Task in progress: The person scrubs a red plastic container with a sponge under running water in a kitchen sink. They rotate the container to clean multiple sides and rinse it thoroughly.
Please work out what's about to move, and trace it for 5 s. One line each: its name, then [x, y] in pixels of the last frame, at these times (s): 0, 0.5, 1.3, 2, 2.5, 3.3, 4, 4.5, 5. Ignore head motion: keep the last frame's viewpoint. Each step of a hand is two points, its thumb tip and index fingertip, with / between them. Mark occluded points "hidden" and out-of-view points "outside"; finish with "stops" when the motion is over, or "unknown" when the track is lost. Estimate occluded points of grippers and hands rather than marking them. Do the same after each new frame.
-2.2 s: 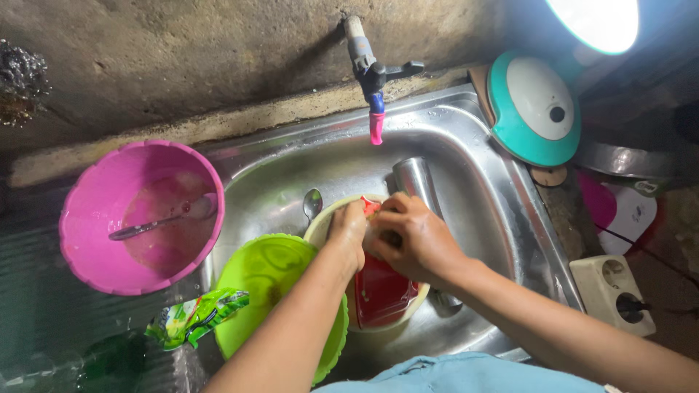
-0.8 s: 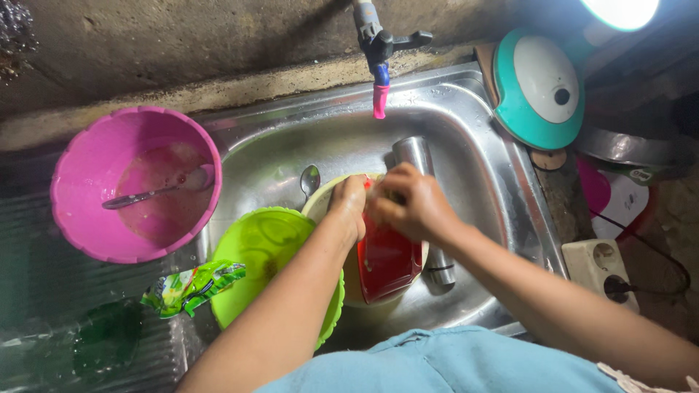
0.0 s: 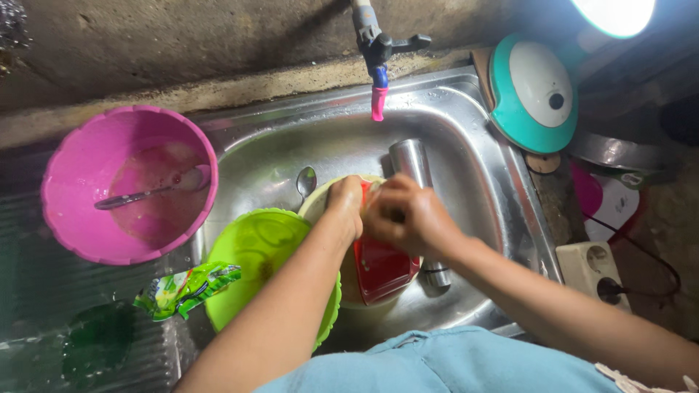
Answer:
red plastic container: [384, 249] [386, 252] [390, 252] [383, 252] [383, 251] [396, 238] [396, 216] [396, 209] [397, 202]
worn yellow-green sponge: [389, 212] [389, 216] [393, 195] [386, 223] [384, 227] [394, 241] [403, 183] [406, 150] [406, 135]
left hand: [360, 181]/[369, 182] [362, 183]/[365, 186] [361, 189]/[364, 189] [359, 185]/[363, 184] [359, 183]/[360, 181] [376, 163]/[387, 165] [360, 123]/[389, 139] [369, 112]/[391, 124] [365, 112]/[395, 133]
right hand: [374, 225]/[374, 216] [377, 230]/[376, 225] [376, 207]/[376, 194] [380, 229]/[372, 221] [377, 235]/[370, 224] [390, 259]/[386, 247] [385, 190]/[378, 176] [389, 157]/[388, 150] [390, 141]/[390, 130]

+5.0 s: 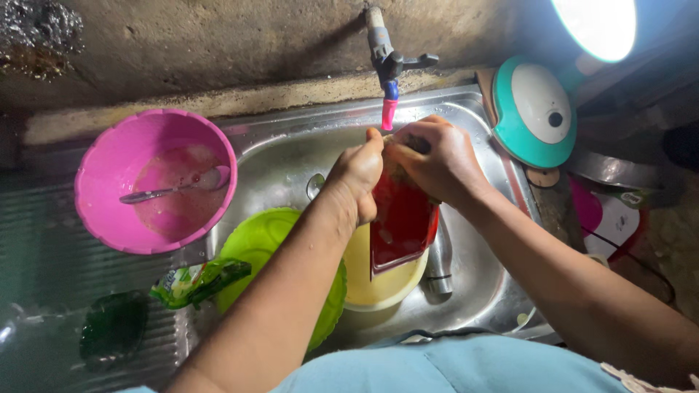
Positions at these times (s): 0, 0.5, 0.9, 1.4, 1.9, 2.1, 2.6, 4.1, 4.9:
red plastic container: [400, 210] [394, 206] [391, 210] [386, 215] [386, 225] [395, 213] [395, 210] [387, 217] [388, 218]
worn yellow-green sponge: [408, 146] [408, 147] [412, 170] [408, 197] [405, 197] [408, 145] [402, 138] [393, 144] [394, 144]
left hand: [373, 126]/[400, 146] [368, 132]/[399, 148] [369, 135]/[396, 152] [364, 140]/[391, 156] [368, 146]/[392, 161] [373, 142]/[396, 158] [369, 148]/[392, 161] [389, 195]/[394, 173] [389, 194]/[393, 175]
right hand: [394, 151]/[394, 142] [398, 153]/[398, 145] [397, 180]/[399, 176] [399, 204]/[401, 201] [397, 201]/[394, 197] [402, 149]/[402, 154] [401, 146]/[395, 148] [393, 153]/[389, 152] [389, 148]/[384, 146]

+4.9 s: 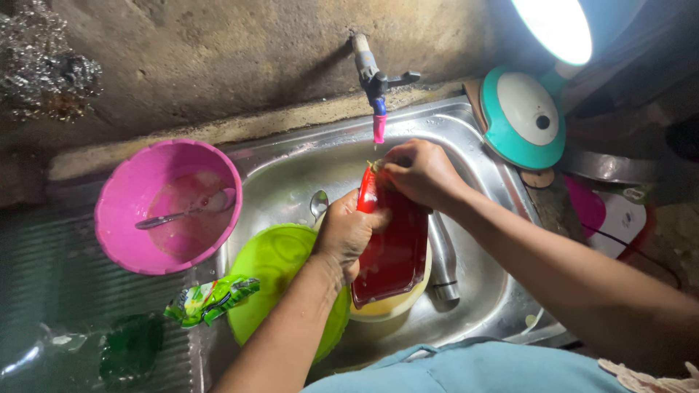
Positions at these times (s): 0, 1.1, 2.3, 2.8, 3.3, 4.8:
red plastic container: [390, 238] [389, 256] [396, 257] [396, 261] [392, 238] [387, 249]
worn yellow-green sponge: [391, 164] [393, 203] [394, 180] [396, 185] [443, 204] [391, 183]
left hand: [389, 214]/[392, 195] [383, 225]/[395, 207] [395, 226]/[400, 210] [394, 229]/[400, 212] [382, 215]/[386, 221] [382, 220]/[392, 203]
right hand: [387, 168]/[382, 166] [383, 202]/[381, 201] [387, 181]/[389, 179] [391, 186]/[390, 186] [430, 177]/[421, 188] [379, 193]/[378, 187]

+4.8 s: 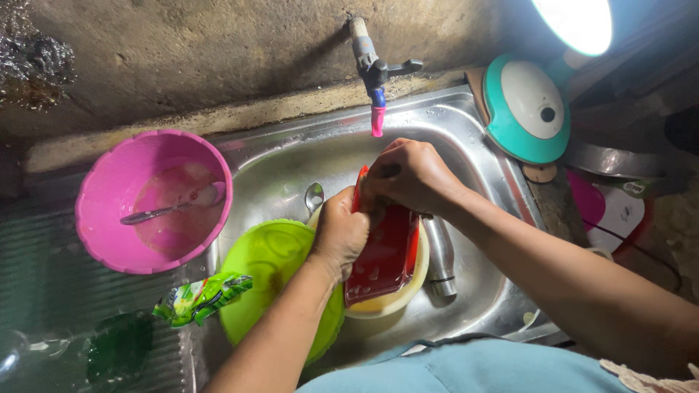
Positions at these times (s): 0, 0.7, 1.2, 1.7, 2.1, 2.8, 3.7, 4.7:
red plastic container: [382, 240] [381, 249] [381, 248] [386, 234] [392, 231] [383, 224] [383, 247] [363, 222]
worn yellow-green sponge: [387, 174] [392, 187] [391, 183] [406, 175] [412, 171] [391, 198] [393, 179] [417, 221]
left hand: [378, 211]/[388, 194] [385, 215]/[392, 205] [385, 213]/[394, 202] [368, 195]/[372, 214] [364, 192]/[379, 200] [335, 189]/[349, 179] [352, 175]/[365, 179] [318, 173]/[332, 177]
right hand: [375, 184]/[374, 178] [385, 194]/[381, 191] [381, 201]/[379, 196] [396, 179]/[392, 183] [394, 156]/[390, 163] [358, 228]/[356, 216] [374, 185]/[370, 175] [409, 213]/[409, 207]

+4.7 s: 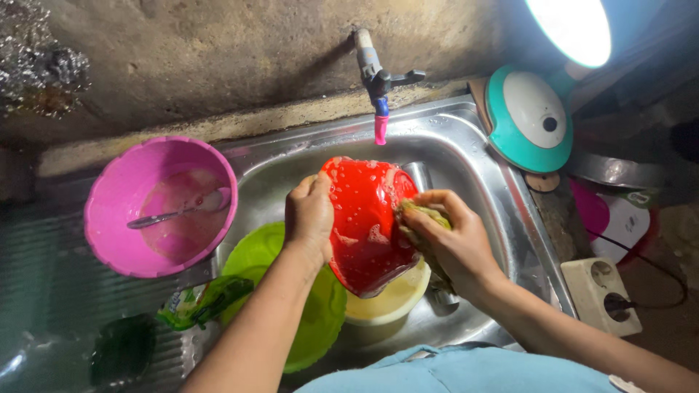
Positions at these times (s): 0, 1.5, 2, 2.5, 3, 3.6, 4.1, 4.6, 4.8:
red plastic container: [369, 224] [393, 234] [385, 254] [387, 265] [390, 259] [360, 207] [392, 265] [390, 252] [390, 257]
worn yellow-green sponge: [424, 224] [392, 160] [395, 225] [394, 234] [383, 196] [405, 206] [398, 192] [429, 194] [383, 160]
left hand: [324, 174]/[339, 178] [354, 176]/[367, 193] [353, 196]/[359, 194] [360, 190]/[369, 198] [355, 190]/[367, 205] [313, 200]/[332, 187] [360, 191]/[376, 196] [346, 190]/[363, 190] [374, 194]/[383, 197]
right hand: [415, 215]/[416, 209] [378, 168]/[378, 166] [386, 240]/[389, 243] [380, 245]/[380, 231] [369, 204]/[369, 193] [397, 246]/[396, 222] [387, 203]/[381, 192] [427, 182]/[419, 168] [391, 165]/[384, 156]

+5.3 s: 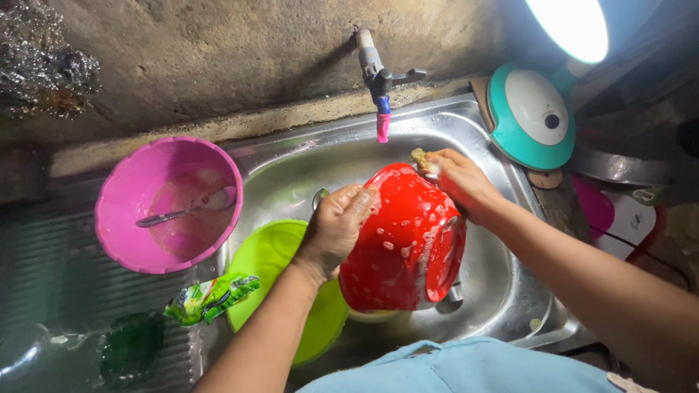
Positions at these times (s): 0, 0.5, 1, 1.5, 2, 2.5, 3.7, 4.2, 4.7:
red plastic container: [402, 238] [383, 235] [388, 247] [387, 244] [381, 246] [367, 242] [376, 245] [379, 238] [383, 241]
worn yellow-green sponge: [426, 165] [411, 192] [411, 194] [406, 202] [391, 210] [376, 199] [381, 199] [384, 177] [385, 173]
left hand: [374, 191]/[386, 199] [365, 186]/[369, 206] [370, 192]/[375, 212] [365, 184]/[373, 201] [352, 182]/[364, 196] [336, 177]/[345, 193] [342, 172]/[352, 181] [339, 156]/[352, 164] [341, 162]/[355, 171]
right hand: [432, 158]/[420, 161] [408, 195]/[406, 187] [407, 196]/[407, 188] [396, 212]/[402, 183] [377, 225]/[386, 193] [363, 217]/[368, 187] [365, 228]/[370, 185] [373, 202]/[379, 169] [369, 199]/[379, 169]

